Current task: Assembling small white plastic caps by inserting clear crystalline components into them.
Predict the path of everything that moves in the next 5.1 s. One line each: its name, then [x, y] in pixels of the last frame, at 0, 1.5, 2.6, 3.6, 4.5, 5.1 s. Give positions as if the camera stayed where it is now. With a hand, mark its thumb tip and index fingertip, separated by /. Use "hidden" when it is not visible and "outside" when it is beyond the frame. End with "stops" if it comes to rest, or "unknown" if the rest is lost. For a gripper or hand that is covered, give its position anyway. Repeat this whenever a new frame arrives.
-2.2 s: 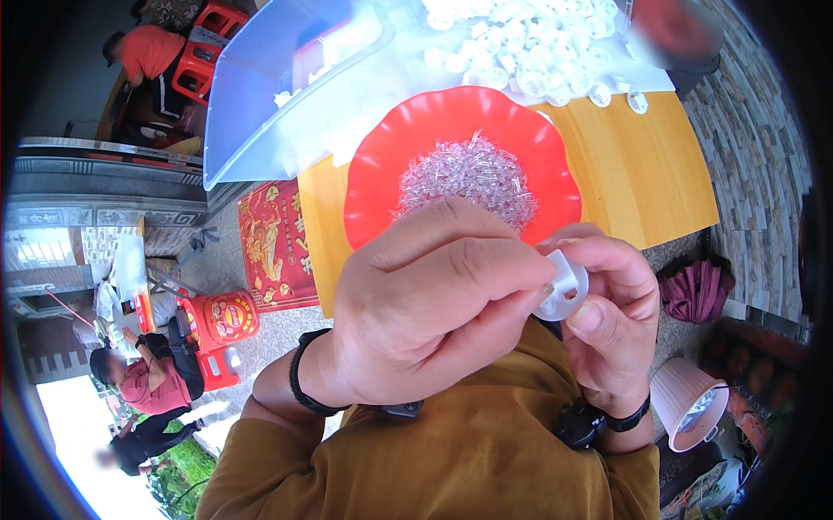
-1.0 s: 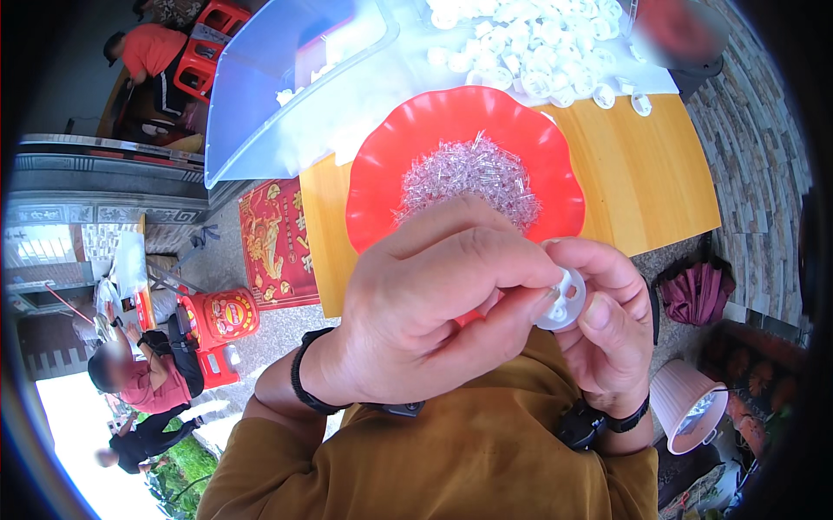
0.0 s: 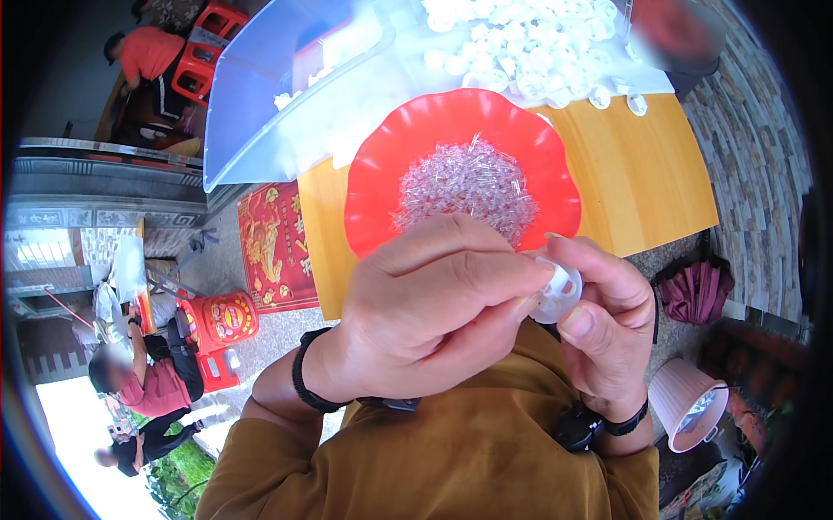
white plastic cap: [557, 291] [544, 278] [529, 301] [519, 310] [528, 268] hidden
left hand: [510, 292]/[543, 273] [525, 303]/[529, 236] [518, 319]/[502, 290] [508, 327]/[490, 292] [507, 300]/[504, 267] [285, 77]/[273, 80]
right hand: [559, 321]/[558, 238] [559, 290]/[558, 247] [538, 303]/[546, 277] [530, 311]/[534, 285] [536, 282]/[538, 251] [576, 484]/[587, 437]

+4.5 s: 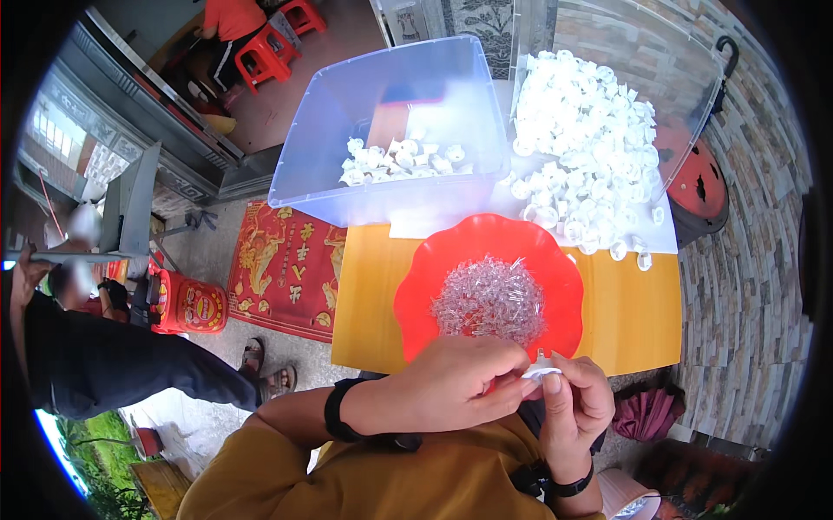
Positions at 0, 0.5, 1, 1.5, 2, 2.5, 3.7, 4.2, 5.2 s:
yellow wooden table: [508, 247] [508, 247] [508, 247] [508, 247] [508, 247] [508, 247] [516, 237] [517, 230] [509, 225]
left hand: [520, 390]/[524, 367] [409, 154]/[393, 148] [404, 316]/[398, 311] [415, 381]/[400, 379] [389, 400]/[375, 398] [367, 403]/[363, 395] [347, 259]/[350, 260] [347, 228]/[352, 231] [356, 205]/[362, 208]
right hand: [542, 382]/[550, 362] [578, 488]/[588, 460] outside outside/[586, 516] outside outside/[546, 487] [675, 296]/[670, 312] [665, 323]/[661, 337] [663, 329]/[658, 342]

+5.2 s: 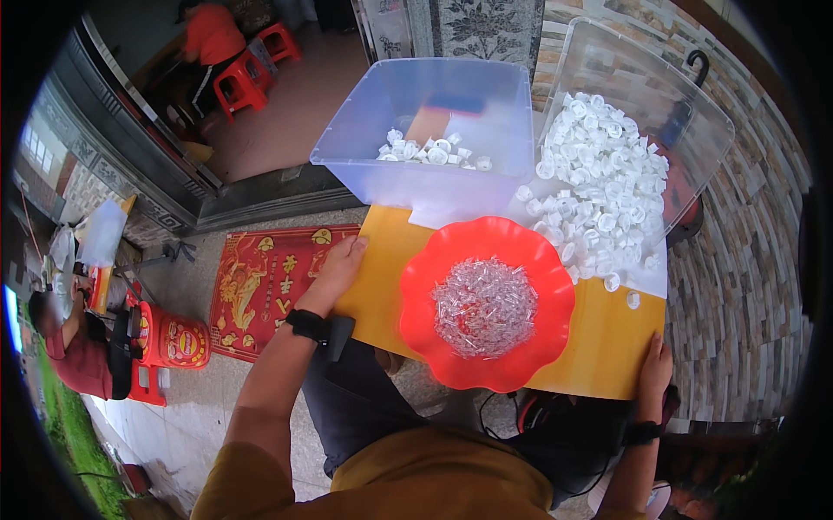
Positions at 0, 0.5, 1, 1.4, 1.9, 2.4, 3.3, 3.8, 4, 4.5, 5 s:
yellow wooden table: [508, 253] [515, 239] [531, 282] [531, 272] stops
black bag: hidden hidden [591, 422] [586, 422] [571, 419] [569, 418] [560, 422] [559, 426] [558, 429] [563, 426] [566, 424]
red bucket: hidden hidden [578, 436] [578, 436] [564, 420] [560, 421] [552, 422] [545, 423] [543, 424] [555, 423] [556, 425]
black cable: hidden hidden [527, 426] [527, 426] [527, 426] [527, 426] [527, 426] [527, 426] [527, 426] [511, 408] [497, 391]
left hand: [360, 239]/[364, 242] [369, 236]/[368, 239] [338, 235]/[345, 241] [296, 285]/[301, 294] [262, 320]/[264, 328] [284, 341]/[282, 345] [294, 362]/[291, 361] [291, 382]/[290, 384] [296, 391]/[295, 393] [466, 446]/[455, 439] [395, 395]/[390, 396]
right hand: [658, 334]/[653, 347] [657, 330]/[653, 341] [656, 380]/[644, 384] [580, 428]/[579, 426] [572, 438]/[555, 441] [560, 434]/[540, 440] [535, 427]/[524, 415] [540, 432]/[524, 427] [542, 436]/[526, 431] [543, 437]/[531, 432] [548, 439]/[534, 434]

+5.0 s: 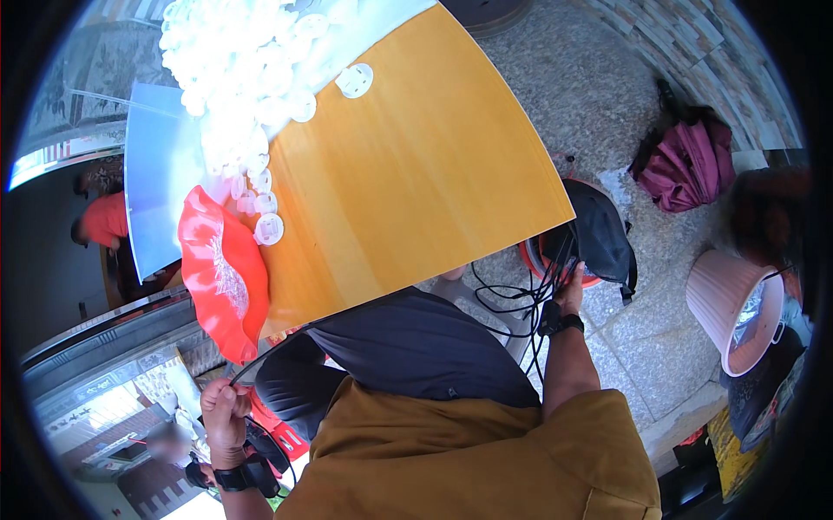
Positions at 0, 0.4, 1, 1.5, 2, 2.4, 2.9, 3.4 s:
black bag: [592, 234] [596, 224] [610, 210] [606, 238] [598, 236] [585, 219] [569, 214] [603, 243]
red bucket: [560, 255] [559, 256] [579, 249] [568, 261] [564, 262] [553, 244] [526, 242] hidden
black cable: [276, 347] [274, 361] [261, 381] [266, 365] [268, 370] [277, 377] [269, 423] [239, 375]
left hand: [225, 390]/[234, 388] [193, 416]/[204, 423] [182, 448]/[193, 454] [185, 423]/[195, 428] [174, 437]/[181, 440] [175, 468]/[179, 464] [168, 507]/[169, 501] [229, 409]/[238, 408]
right hand: [585, 262]/[569, 262] [584, 247]/[575, 258] [545, 221]/[541, 219] [589, 258]/[581, 273] [589, 256]/[579, 276] [571, 247]/[561, 261] [531, 238]/[525, 232] [546, 230]/[537, 232]

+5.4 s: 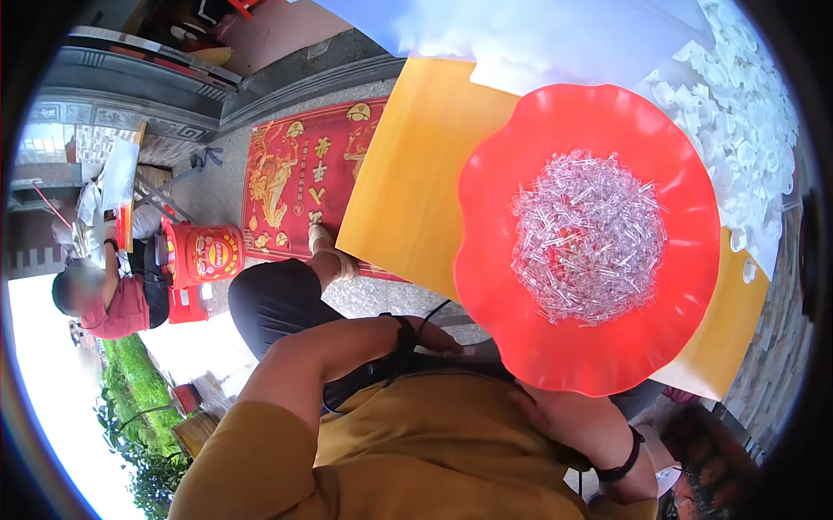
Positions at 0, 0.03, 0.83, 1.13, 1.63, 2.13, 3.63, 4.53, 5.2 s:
left hand: [448, 339]/[443, 336] [449, 337]/[444, 335] [434, 263]/[431, 260] [417, 249]/[415, 244] [405, 212]/[404, 209] [390, 189]/[392, 183] [470, 222]/[489, 205] [527, 232]/[524, 229] [542, 238]/[546, 225]
right hand: [517, 387]/[519, 368] [517, 380]/[519, 361] [524, 261]/[526, 242] [515, 268]/[520, 249] [509, 217]/[513, 199] [499, 238]/[506, 216] [782, 361]/[778, 324] [705, 220]/[718, 208] [708, 212]/[718, 206]

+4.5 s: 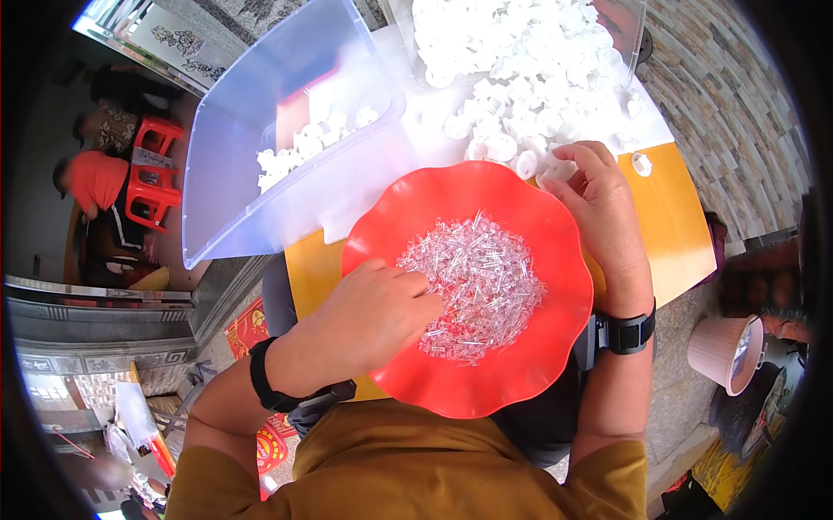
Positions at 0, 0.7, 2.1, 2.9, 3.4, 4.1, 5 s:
white plastic cap: [561, 169] [555, 170] [448, 325] [419, 368] [435, 359] [470, 277] [494, 239]
left hand: [417, 319]/[412, 320] [436, 312]/[430, 302] [418, 326]/[439, 305] [392, 359]/[393, 337] [414, 376]/[420, 334] [435, 312]/[431, 263] [452, 356]/[455, 350]
right hand: [557, 181]/[563, 159] [556, 172]/[561, 157] [464, 350]/[442, 308] [457, 362]/[444, 326] [460, 371]/[433, 307] [496, 293]/[481, 240] [522, 238]/[502, 210]

